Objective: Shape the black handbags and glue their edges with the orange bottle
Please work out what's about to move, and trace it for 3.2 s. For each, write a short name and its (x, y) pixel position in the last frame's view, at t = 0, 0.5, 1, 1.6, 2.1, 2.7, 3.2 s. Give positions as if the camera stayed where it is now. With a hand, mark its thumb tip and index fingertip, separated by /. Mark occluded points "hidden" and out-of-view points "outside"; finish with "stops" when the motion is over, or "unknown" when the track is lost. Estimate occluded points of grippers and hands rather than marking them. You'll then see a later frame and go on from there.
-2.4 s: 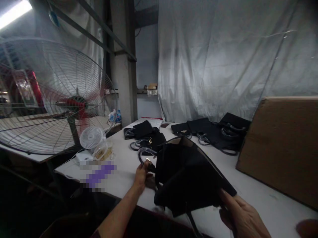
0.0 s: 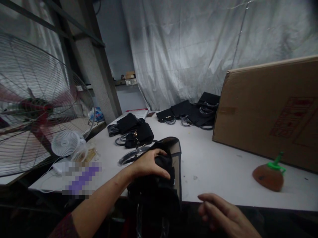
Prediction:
black handbag with plastic-wrapped handles: (157, 180) (153, 175) (153, 173) (156, 170) (156, 167) (164, 173) (162, 174)
left hand: (165, 172)/(167, 159) (152, 172)/(155, 171) (157, 187)/(158, 178) (148, 164)/(150, 162) (158, 166)/(150, 148) (175, 147)/(173, 146) (181, 150)/(181, 146)

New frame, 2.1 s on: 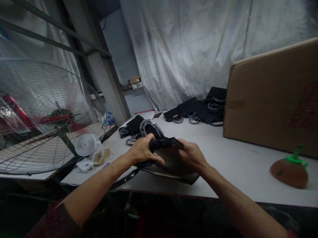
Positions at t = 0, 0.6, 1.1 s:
black handbag with plastic-wrapped handles: (161, 161) (169, 166) (170, 169)
left hand: (163, 160)/(156, 144) (179, 142)/(177, 142) (187, 145)/(187, 142)
right hand: (173, 149)/(168, 147) (182, 155)/(181, 151) (284, 190)/(286, 187)

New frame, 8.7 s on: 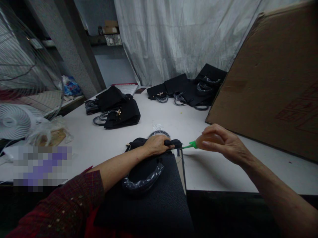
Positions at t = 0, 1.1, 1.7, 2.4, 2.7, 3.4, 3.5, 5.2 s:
orange glue bottle with green nozzle: (208, 141) (210, 143) (212, 145) (213, 153) (214, 157) (215, 159) (218, 162) (230, 185)
right hand: (202, 142)/(203, 136) (203, 143)/(204, 137) (205, 145)/(206, 138) (209, 154)/(209, 147) (212, 158)/(211, 150) (215, 161)/(215, 152) (216, 164)/(215, 156) (227, 187)/(227, 177)

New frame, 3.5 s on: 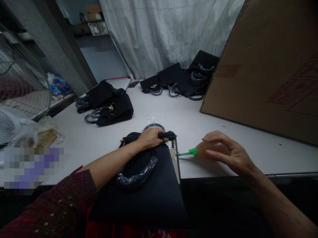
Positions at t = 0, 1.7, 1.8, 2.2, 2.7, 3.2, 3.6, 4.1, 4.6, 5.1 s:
orange glue bottle with green nozzle: (209, 150) (220, 171) (221, 172) (223, 177) (229, 182) (225, 174) (224, 181) (228, 185) (228, 190) (224, 181)
right hand: (207, 152)/(207, 144) (217, 173)/(218, 163) (217, 173)/(219, 163) (219, 178)/(219, 168) (223, 183)/(221, 170) (222, 178)/(221, 166) (222, 185)/(221, 174) (222, 188)/(221, 175) (222, 191)/(219, 178) (220, 188)/(220, 176)

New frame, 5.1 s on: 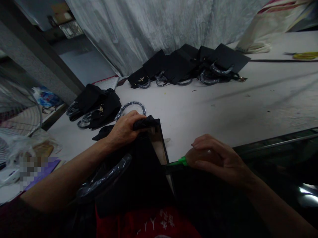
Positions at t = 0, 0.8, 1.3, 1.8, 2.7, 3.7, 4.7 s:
black handbag with plastic-wrapped handles: (131, 171) (129, 172) (109, 158) (119, 143) (120, 136) (120, 138) (115, 160)
orange glue bottle with green nozzle: (201, 157) (204, 172) (204, 160) (192, 141) (181, 127) (182, 129) (184, 138)
left hand: (146, 129)/(148, 121) (143, 129)/(145, 121) (120, 124)/(126, 112) (122, 127)/(135, 116) (129, 124)/(139, 112) (130, 128)/(138, 115) (121, 150)/(132, 136)
right hand: (198, 165)/(197, 154) (200, 177)/(197, 166) (202, 165)/(201, 152) (189, 144)/(191, 133) (179, 129)/(182, 121) (179, 131)/(182, 123) (180, 139)/(182, 130)

